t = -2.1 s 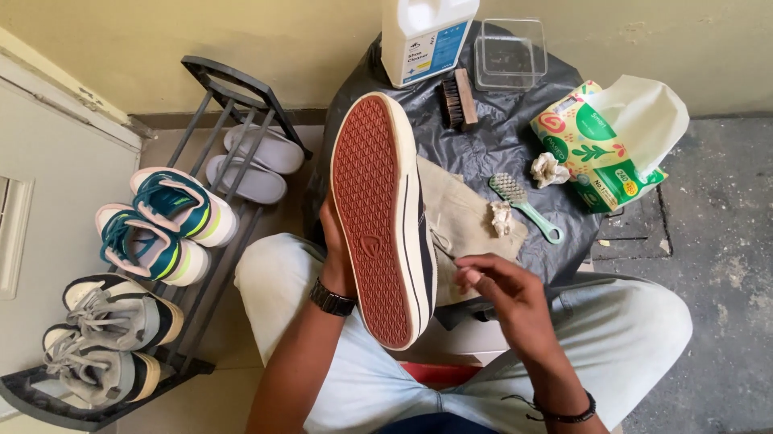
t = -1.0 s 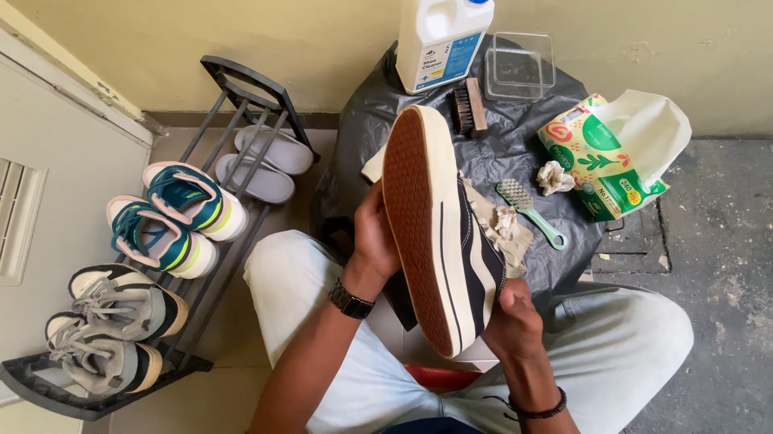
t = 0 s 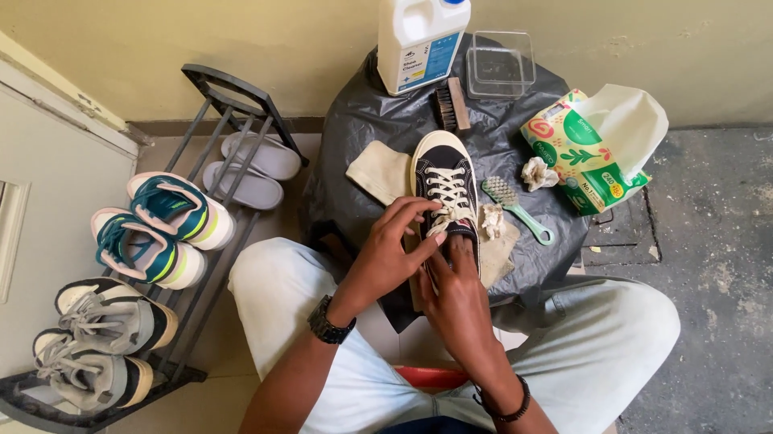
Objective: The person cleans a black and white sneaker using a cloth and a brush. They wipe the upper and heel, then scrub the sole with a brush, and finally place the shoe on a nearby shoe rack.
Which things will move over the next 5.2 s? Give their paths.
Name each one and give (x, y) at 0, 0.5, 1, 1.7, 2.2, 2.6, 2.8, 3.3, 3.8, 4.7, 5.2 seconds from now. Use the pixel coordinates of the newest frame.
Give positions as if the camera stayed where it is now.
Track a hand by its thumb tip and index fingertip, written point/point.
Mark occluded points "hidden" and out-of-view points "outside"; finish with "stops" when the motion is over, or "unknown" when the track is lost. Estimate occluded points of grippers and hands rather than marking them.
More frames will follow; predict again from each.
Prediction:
black and white sneaker: (444, 203) (451, 217) (459, 223) (453, 225) (448, 228) (271, 172) (187, 136) (169, 115) (192, 115) (193, 134) (193, 134)
teal and white running shoe: (147, 250) (147, 250) (147, 250) (147, 250) (147, 250) (147, 250) (147, 250) (147, 250) (147, 250) (127, 251) (113, 266)
teal and white running shoe: (181, 211) (181, 211) (181, 211) (181, 211) (181, 211) (181, 211) (181, 211) (181, 211) (181, 211) (167, 211) (146, 225)
left hand: (440, 235)/(442, 204) (440, 254)/(468, 239) (471, 235)/(476, 227) (447, 247)/(425, 205) (441, 253)/(429, 219) (279, 211)/(224, 184) (182, 156)/(137, 138) (165, 120)/(141, 113) (184, 114)/(162, 110) (105, 267)/(81, 273) (101, 286)/(80, 288)
right hand: (420, 265)/(424, 245) (510, 289)/(501, 280) (505, 294)/(501, 284) (481, 244)/(484, 222) (478, 249)/(478, 233) (322, 184)/(311, 166) (237, 126)/(231, 118) (192, 103)/(185, 95) (218, 104)/(207, 98) (172, 200)/(171, 187) (164, 217)/(154, 204)

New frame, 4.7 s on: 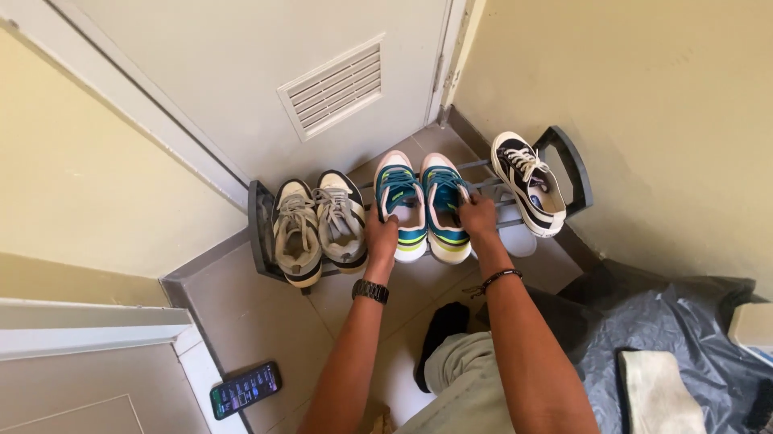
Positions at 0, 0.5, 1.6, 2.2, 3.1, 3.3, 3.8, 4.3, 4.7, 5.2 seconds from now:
teal and white running shoe: (400, 205) (389, 208) (435, 214) stops
teal and white running shoe: (444, 207) (432, 206) (480, 212) stops
left hand: (396, 213)/(376, 197) (378, 219)/(364, 202) outside outside outside outside outside outside outside outside
right hand: (460, 208)/(464, 196) (443, 212)/(446, 196) outside outside outside outside outside outside outside outside

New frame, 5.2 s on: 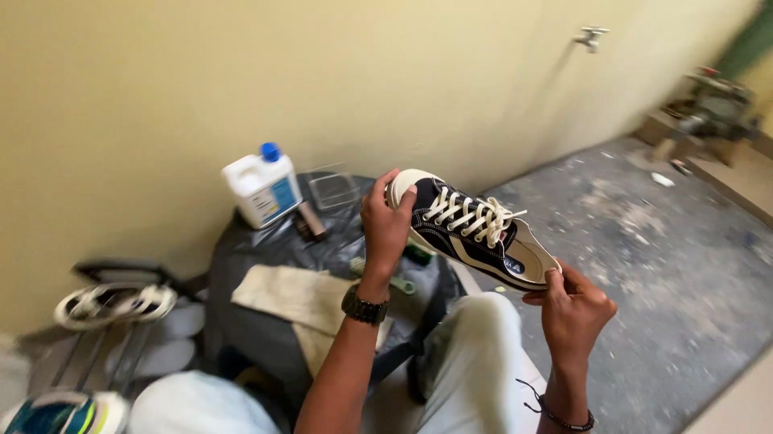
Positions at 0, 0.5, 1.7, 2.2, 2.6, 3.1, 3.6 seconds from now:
black and white sneaker: (473, 234) (358, 256) (311, 273) (322, 270) (324, 270) (322, 269) (319, 257)
left hand: (411, 188)/(398, 172) (324, 199)/(322, 187) (314, 258)/(315, 222) (333, 278)/(332, 267) (340, 281)/(343, 275) (337, 279)/(337, 264) (325, 262)/(328, 255)
right hand: (556, 273)/(546, 257) (408, 296)/(410, 303) (343, 263)/(345, 260) (344, 276)/(350, 274) (347, 278)/(351, 273) (342, 272)/(347, 271) (344, 262)/(342, 243)

